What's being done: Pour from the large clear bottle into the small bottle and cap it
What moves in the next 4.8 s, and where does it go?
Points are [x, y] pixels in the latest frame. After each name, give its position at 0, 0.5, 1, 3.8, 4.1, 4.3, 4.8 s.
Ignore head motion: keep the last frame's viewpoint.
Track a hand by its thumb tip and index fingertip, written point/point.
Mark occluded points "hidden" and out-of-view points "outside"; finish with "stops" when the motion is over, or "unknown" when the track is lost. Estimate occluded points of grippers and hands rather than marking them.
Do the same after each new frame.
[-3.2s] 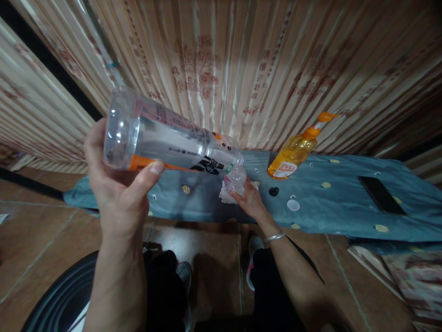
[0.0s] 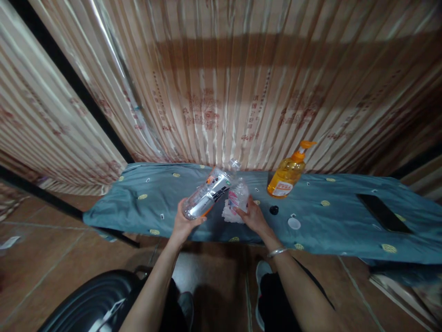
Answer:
large clear bottle with orange and silver label: [209, 194] [217, 188] [207, 191] stops
small clear bottle with pink label: [238, 197] [238, 197] [237, 196] hidden [243, 209] [248, 205] [236, 204]
white paper tissue: [231, 214] [231, 214] [231, 214] [240, 188] [239, 191] [238, 193] [242, 186]
left hand: [206, 216]/[189, 199] [221, 212]/[209, 196] [208, 201]/[203, 196] [242, 205]/[240, 199] [244, 207]/[241, 200] [250, 214]/[241, 199] [243, 218]/[232, 202]
right hand: [236, 207]/[240, 197] [235, 207]/[240, 197] [236, 208]/[239, 196] [238, 210]/[228, 197] unknown

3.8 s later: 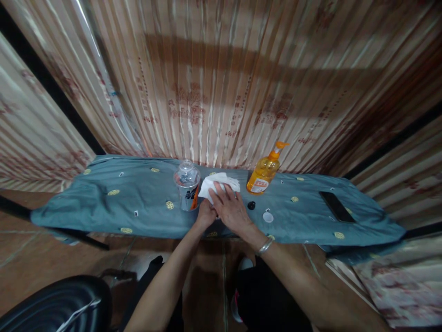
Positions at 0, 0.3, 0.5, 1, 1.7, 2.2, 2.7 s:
small clear bottle with pink label: hidden [222, 205] [227, 201] [215, 200] [210, 200] [215, 192] [221, 193]
white paper tissue: [218, 184] [217, 187] [216, 189] [222, 182] [228, 194] [228, 209] [228, 209]
small black cap: [251, 205] [251, 205] [251, 205] [251, 205] [251, 205] [249, 200] [246, 195]
left hand: [221, 201]/[219, 195] [223, 202]/[220, 196] [228, 210]/[221, 195] [220, 213]/[211, 198] [217, 209]/[205, 193] [222, 202]/[211, 192] [220, 197]/[217, 193]

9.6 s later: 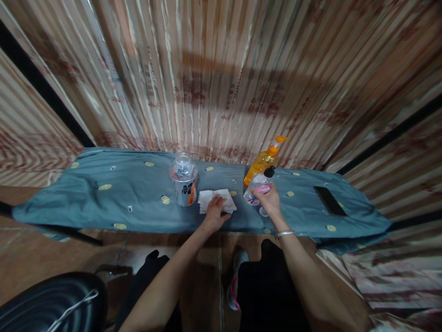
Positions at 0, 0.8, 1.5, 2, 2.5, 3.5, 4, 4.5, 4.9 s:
large clear bottle with orange and silver label: [184, 182] [184, 182] [184, 180] [186, 187] [188, 194] hidden hidden [192, 186] [192, 186]
small clear bottle with pink label: [258, 188] [261, 187] [248, 187] stops
white paper tissue: [217, 200] [218, 201] [208, 204] [192, 163] [185, 165] [201, 199] [214, 203] stops
white bottle cap: [263, 212] [263, 212] [263, 212] [263, 212] [263, 212] [263, 212] [263, 212] [262, 211] [218, 181]
left hand: [229, 208]/[227, 199] [217, 214]/[215, 197] [191, 196]/[161, 175] unknown
right hand: [252, 188]/[263, 184] [255, 201]/[262, 194] [215, 199]/[216, 199] [188, 166]/[190, 159] [179, 190]/[168, 179] [198, 186]/[193, 191] [221, 202]/[220, 198] [262, 215]/[261, 207] [215, 190]/[215, 177]

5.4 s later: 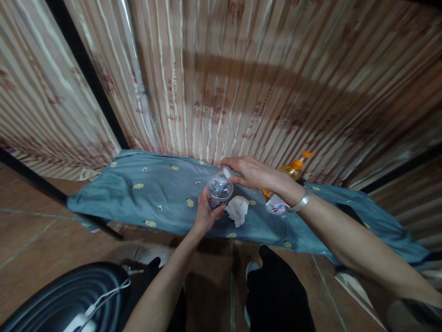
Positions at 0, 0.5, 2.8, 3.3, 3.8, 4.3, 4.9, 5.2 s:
large clear bottle with orange and silver label: [219, 193] [220, 194] [218, 196] [205, 191] [196, 189] stops
white paper tissue: [238, 210] [238, 210] [233, 212] [217, 224] [247, 196] [242, 218] [232, 194] [222, 238]
white bottle cap: [227, 172] [222, 176] [212, 165] [200, 164] [198, 168] [192, 168] stops
left hand: [224, 206]/[208, 185] [224, 207]/[210, 185] [226, 203]/[215, 189] [215, 197]/[201, 184] [205, 197]/[187, 180] [203, 197]/[186, 182] unknown
right hand: [229, 179]/[219, 169] [226, 180]/[221, 180] [225, 197]/[221, 202] [221, 212]/[218, 213] [243, 200]/[242, 192] [244, 228]/[232, 219] [230, 201]/[225, 193] [229, 241]/[219, 240]

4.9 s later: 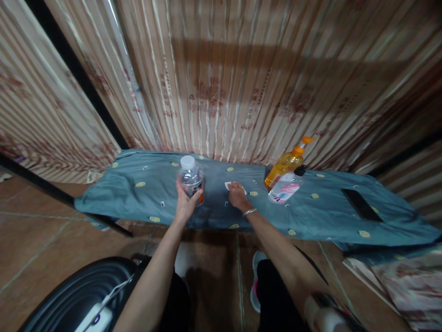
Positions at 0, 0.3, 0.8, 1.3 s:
white paper tissue: [232, 186] [224, 229] [246, 206] [236, 203]
right hand: [231, 193]/[225, 185] [230, 232]/[221, 231] [248, 199]/[246, 198] [256, 208]/[254, 199]

